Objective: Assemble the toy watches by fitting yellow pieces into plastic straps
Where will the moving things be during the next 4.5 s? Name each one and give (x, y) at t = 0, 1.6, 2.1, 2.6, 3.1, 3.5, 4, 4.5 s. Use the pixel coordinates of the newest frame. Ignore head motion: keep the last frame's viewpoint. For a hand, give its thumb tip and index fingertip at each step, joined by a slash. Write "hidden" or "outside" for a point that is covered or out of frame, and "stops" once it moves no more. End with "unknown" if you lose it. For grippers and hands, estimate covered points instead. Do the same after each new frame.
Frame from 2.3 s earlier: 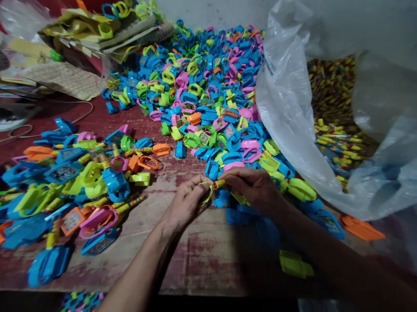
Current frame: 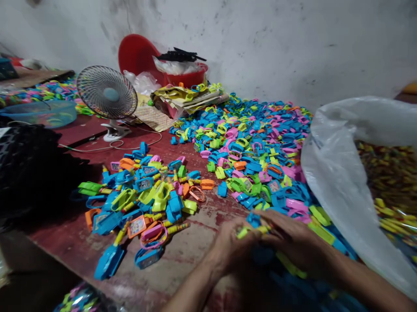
green toy watch strap: hidden hidden hidden hidden (244, 263) outside outside outside
left hand: (260, 231)/(252, 237) (235, 164)/(228, 162) (220, 168)/(217, 167) (223, 181)/(216, 178) (265, 294)/(253, 256) outside outside outside

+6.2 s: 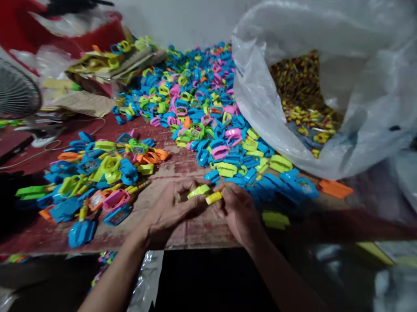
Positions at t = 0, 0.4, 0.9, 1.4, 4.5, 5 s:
lime toy watch strap: (199, 192) (208, 199) (204, 211) (203, 213) hidden hidden
yellow stick piece: (214, 198) (234, 207) (220, 206) (217, 216) hidden (161, 182)
left hand: (205, 194)/(201, 203) (215, 194)/(209, 196) (216, 217)/(214, 209) (211, 224)/(213, 212) (236, 149)/(237, 144) (199, 147)/(200, 152)
right hand: (220, 191)/(213, 196) (228, 202)/(227, 200) (218, 203)/(216, 200) (214, 210)/(211, 208) (291, 108)/(296, 104) (254, 152)/(246, 146)

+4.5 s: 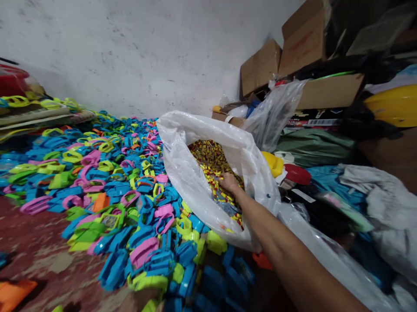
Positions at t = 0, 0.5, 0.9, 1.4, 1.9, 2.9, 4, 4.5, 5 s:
yellow stick piece: hidden hidden hidden outside (134, 265) outside outside hidden hidden
yellow stick piece: hidden hidden hidden hidden hidden outside outside outside (118, 271)
left hand: (162, 246)/(165, 234) (76, 294)/(86, 290) unknown
right hand: (214, 174)/(217, 170) (180, 258)/(171, 247) outside outside (126, 277)/(123, 271) outside outside outside (110, 300)/(97, 292)

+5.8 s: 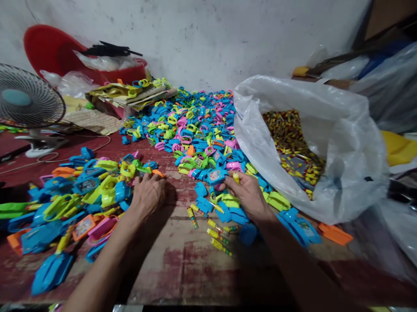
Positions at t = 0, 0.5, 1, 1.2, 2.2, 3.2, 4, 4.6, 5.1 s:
blue toy watch strap: (217, 177) (207, 198) (207, 205) (210, 219) (215, 236) hidden hidden (144, 183) (144, 183)
yellow stick piece: (236, 178) (234, 191) (232, 207) (231, 215) (229, 228) hidden hidden (161, 182) (161, 182)
yellow stick piece: hidden hidden hidden hidden hidden (193, 216) (193, 206) (220, 205) (222, 201)
left hand: (165, 188)/(168, 189) (216, 203)/(213, 176) (218, 206)/(219, 197) (225, 221)/(220, 218) (230, 242)/(227, 236) (140, 191)/(134, 186) (186, 168)/(184, 168) (212, 212)/(213, 190) (214, 207)/(211, 208)
right hand: (223, 178)/(221, 183) (216, 197)/(216, 207) unknown

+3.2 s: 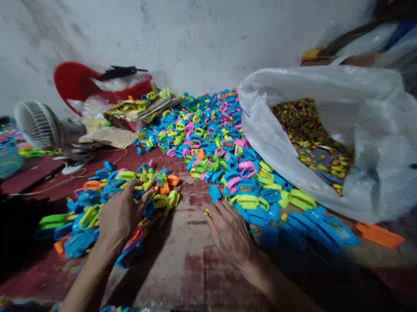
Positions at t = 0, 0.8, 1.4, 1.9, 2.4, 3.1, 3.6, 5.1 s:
lime toy watch strap: hidden hidden (215, 201) (213, 203) (217, 208) (219, 216) (147, 187) (147, 187)
yellow stick piece: (207, 212) (205, 202) (232, 200) (235, 196) (235, 202) (236, 212) hidden hidden
left hand: (155, 192)/(149, 187) (196, 166)/(194, 166) (225, 207)/(224, 186) (226, 202)/(224, 204) (232, 211)/(230, 207) (236, 219)/(234, 219) (127, 176)/(163, 165) (225, 205)/(225, 193)
right hand: (208, 211)/(203, 203) (213, 202)/(203, 192) (224, 199)/(219, 196) (236, 199)/(232, 192) (236, 204)/(231, 203) (236, 213)/(231, 214) (228, 214)/(227, 217) (227, 205)/(225, 201)

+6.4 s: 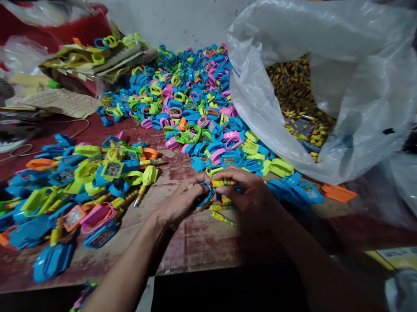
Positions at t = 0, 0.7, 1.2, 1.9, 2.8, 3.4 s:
blue toy watch strap: (205, 194) (202, 208) (87, 145) hidden hidden hidden
yellow stick piece: (222, 183) (215, 196) (100, 133) hidden hidden hidden
yellow stick piece: hidden hidden (164, 226) (218, 183) (223, 164) (219, 165)
left hand: (209, 190)/(212, 188) (212, 199)/(209, 201) (104, 145)/(93, 147) (202, 171)/(202, 165) (204, 171)/(205, 168) (214, 178)/(210, 173)
right hand: (217, 187)/(213, 182) (219, 197)/(210, 201) (184, 214)/(175, 209) (223, 189)/(215, 184) (225, 162)/(222, 160) (220, 162)/(218, 164)

